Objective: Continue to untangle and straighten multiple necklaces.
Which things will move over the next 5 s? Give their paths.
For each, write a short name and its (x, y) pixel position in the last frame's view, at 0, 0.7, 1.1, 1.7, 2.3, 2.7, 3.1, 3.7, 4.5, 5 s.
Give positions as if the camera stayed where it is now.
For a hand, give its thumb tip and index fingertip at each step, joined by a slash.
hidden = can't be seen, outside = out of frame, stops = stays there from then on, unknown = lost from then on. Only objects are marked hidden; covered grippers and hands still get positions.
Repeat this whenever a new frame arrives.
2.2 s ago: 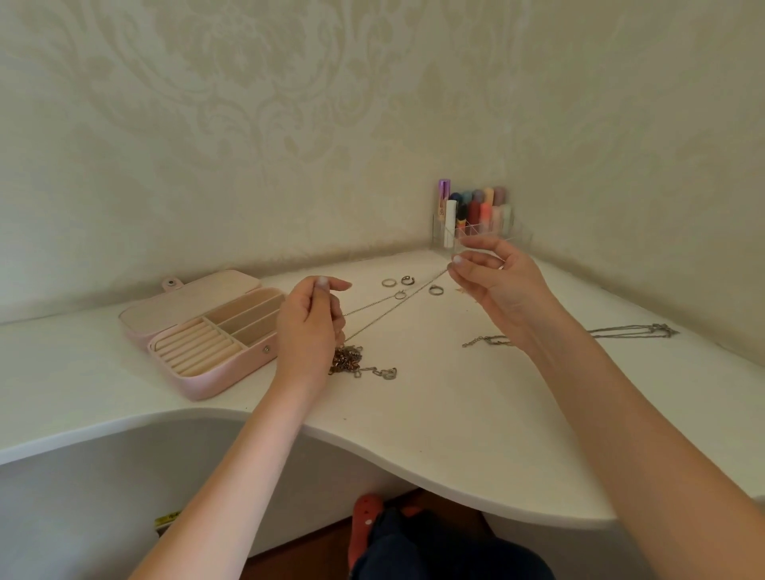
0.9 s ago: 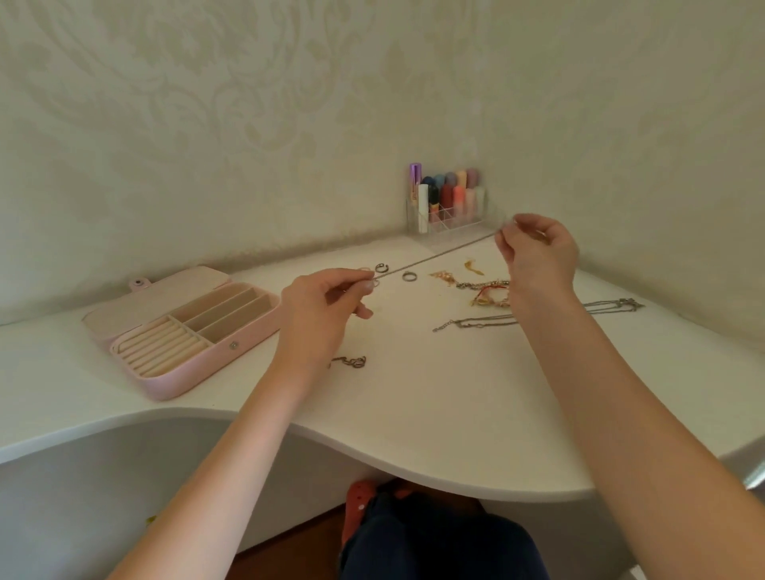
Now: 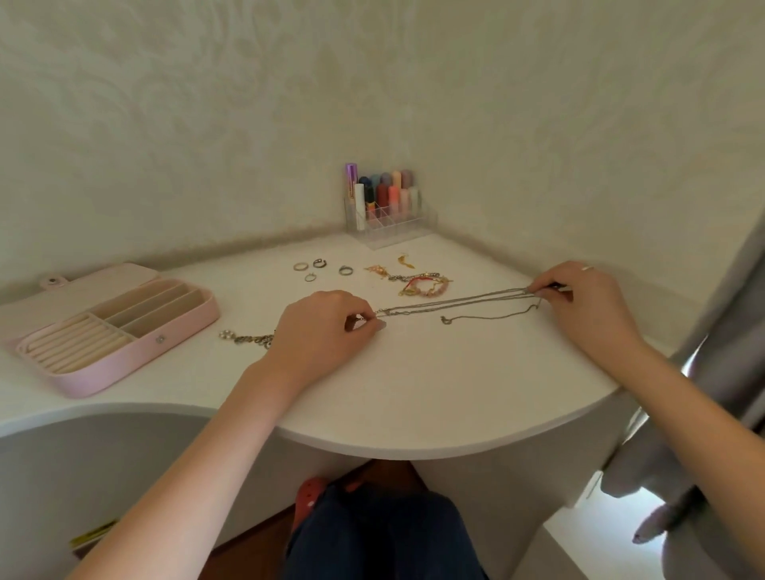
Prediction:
silver necklace with dark pendant: (478, 300) (474, 298) (457, 293) (468, 305) (463, 282) (462, 279) (401, 326) (367, 319) (415, 274) (456, 250)
tangled bunch of chains: (253, 340) (253, 340) (253, 340) (253, 340) (253, 340) (253, 340) (253, 340) (253, 340) (281, 329) (275, 318)
left hand: (380, 311)/(376, 319) (338, 314)/(343, 319) (315, 291)/(326, 300) (296, 298)/(283, 316) (231, 259)/(261, 311) (232, 252)/(248, 284) (291, 231)/(294, 251) (357, 251)/(352, 253) (276, 300)/(281, 302) (285, 307)/(287, 299)
right hand: (541, 291)/(529, 290) (565, 281)/(549, 281) (542, 291)/(526, 293) (593, 275)/(576, 269) (592, 275)/(577, 270) (593, 278)/(575, 271) (509, 276)/(498, 275) (368, 284)/(361, 284) (425, 231)/(418, 223) (475, 201)/(478, 190)

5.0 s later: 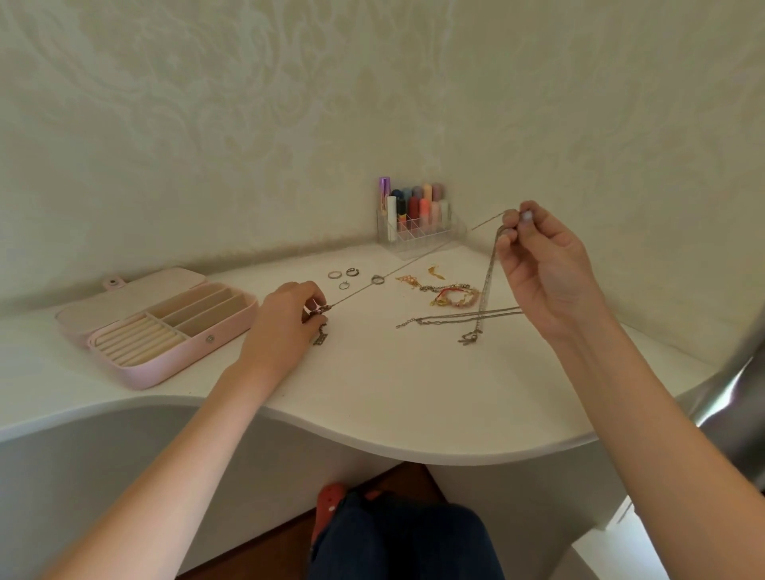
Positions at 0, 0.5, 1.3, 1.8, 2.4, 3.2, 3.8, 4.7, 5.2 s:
silver necklace with dark pendant: (491, 263) (470, 282) (378, 327) (409, 304) (414, 309) (412, 313) (415, 343) (434, 337) (453, 306)
tangled bunch of chains: (317, 323) (309, 321) (285, 325) (289, 334) (278, 338) (259, 345) stops
left hand: (322, 313)/(324, 305) (312, 281)/(315, 302) (285, 272)/(290, 290) (289, 281)/(287, 300) (303, 299)/(297, 310) (296, 255)/(305, 264) (261, 224)/(273, 229) (382, 319)/(375, 327) (425, 330)/(422, 332)
right hand: (512, 217)/(516, 207) (476, 252)/(481, 239) (350, 289)/(346, 301) (392, 245)/(392, 254) (405, 235)/(402, 247) (395, 238)/(391, 252) (436, 227)/(431, 247) (446, 301)/(452, 314) (477, 264)/(478, 293)

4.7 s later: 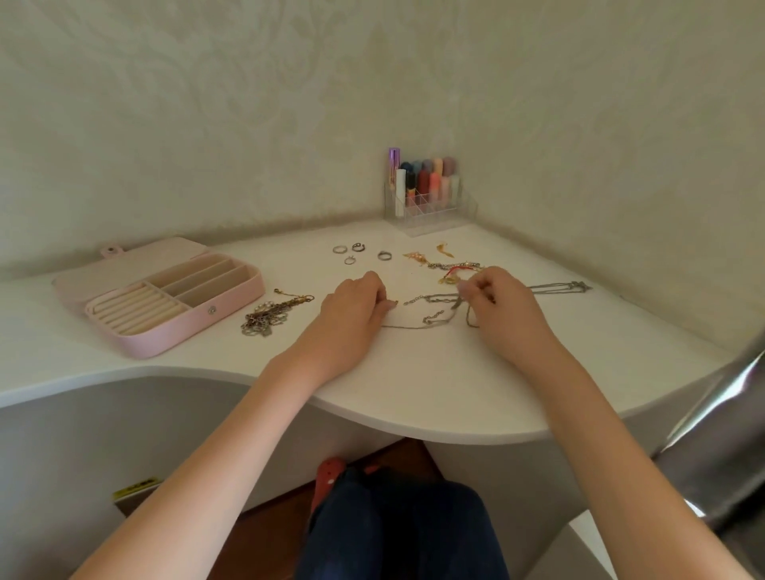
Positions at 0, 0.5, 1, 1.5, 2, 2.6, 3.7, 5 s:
silver necklace with dark pendant: (445, 316) (466, 284) (450, 289) (440, 279) (447, 283) (406, 325) (407, 300) (402, 274)
thin necklace with feather pendant: (319, 326) (321, 326) (353, 325) (355, 325) (356, 325) (352, 323) (360, 325) (366, 327)
left hand: (391, 296)/(383, 304) (435, 308)/(433, 310) (351, 259)/(367, 270) (346, 265)/(362, 272) (377, 274)/(383, 288) (345, 260)/(353, 273) (367, 277)/(373, 291) (375, 276)/(377, 291)
right hand: (459, 278)/(464, 292) (495, 240)/(495, 271) (513, 246)/(508, 278) (518, 253)/(511, 278) (510, 256)/(506, 284) (427, 315)/(442, 322) (388, 272)/(384, 289) (384, 277)/(385, 274)

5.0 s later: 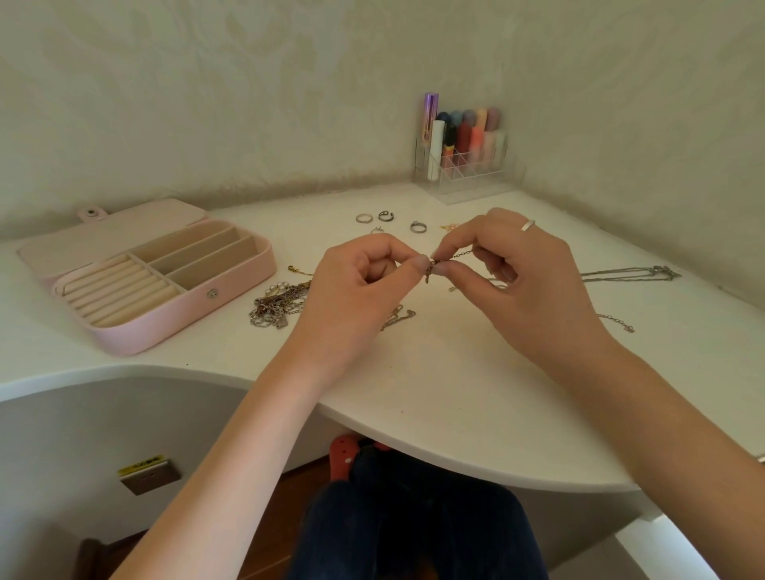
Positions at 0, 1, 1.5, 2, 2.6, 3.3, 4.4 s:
silver necklace with dark pendant: (460, 255) (445, 262) (471, 290) (493, 303) (590, 290) (541, 304) (639, 235)
thin necklace with feather pendant: (399, 316) (401, 314) (401, 308) (338, 316) stops
left hand: (423, 256)/(425, 276) (411, 258)/(419, 273) (424, 265)/(429, 276) (454, 297)/(461, 275) (516, 310)/(507, 316) (529, 197)/(483, 195) (489, 281)/(507, 286)
right hand: (436, 258)/(438, 254) (427, 256)/(423, 265) (434, 236)/(433, 244) (476, 204)/(467, 210) (677, 175)/(670, 174) (511, 222)/(503, 199) (732, 166)/(725, 160)

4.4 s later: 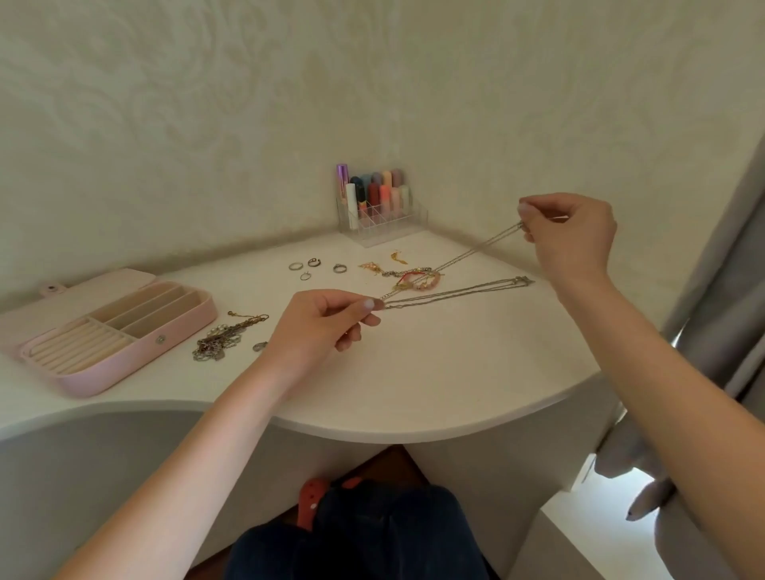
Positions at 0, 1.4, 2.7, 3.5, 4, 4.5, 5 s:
silver necklace with dark pendant: (460, 257) (468, 304) (478, 300) stops
thin necklace with feather pendant: (261, 347) (261, 347) (291, 332) (266, 347) (270, 333) (257, 338) (260, 334)
left hand: (370, 301)/(384, 303) (396, 324)/(401, 331) (291, 327)/(298, 318) (199, 288)/(205, 300) (214, 287)/(228, 273) (231, 295)/(238, 257) (229, 295)/(236, 258)
right hand: (522, 205)/(518, 201) (541, 279)/(548, 298) (286, 326)/(299, 326) (298, 300)/(292, 305) (297, 272)/(293, 274) (244, 321)/(260, 326) (269, 299)/(265, 308)

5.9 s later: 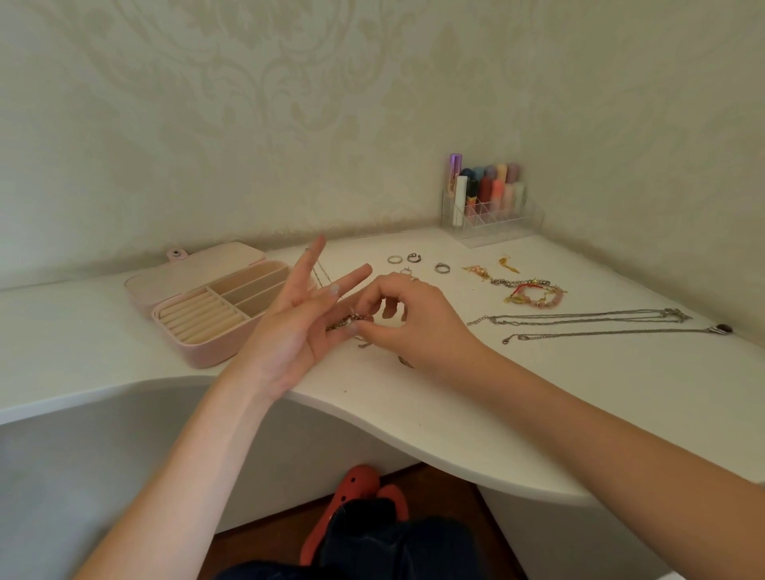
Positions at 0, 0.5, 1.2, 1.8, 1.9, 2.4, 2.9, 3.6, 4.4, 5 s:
thin necklace with feather pendant: (356, 323) (354, 322) (360, 320) (373, 286) (380, 278) (394, 269) (379, 263) (636, 352) (639, 361) (632, 356)
left hand: (345, 291)/(332, 234) (329, 282)/(310, 231) (373, 317)/(334, 242) (363, 317)/(316, 227) (349, 305)/(333, 241) (326, 293)/(317, 270) (285, 279)/(291, 262) (525, 375)/(550, 373) (497, 358)/(531, 352) (504, 340)/(517, 327)
right hand: (353, 327)/(361, 319) (355, 317)/(357, 309) (366, 303)/(370, 308) (444, 264)/(442, 263) (453, 263)/(450, 260) (486, 259)/(486, 256) (488, 259)/(487, 257) outside/(757, 292) outside (752, 324)/(722, 315)

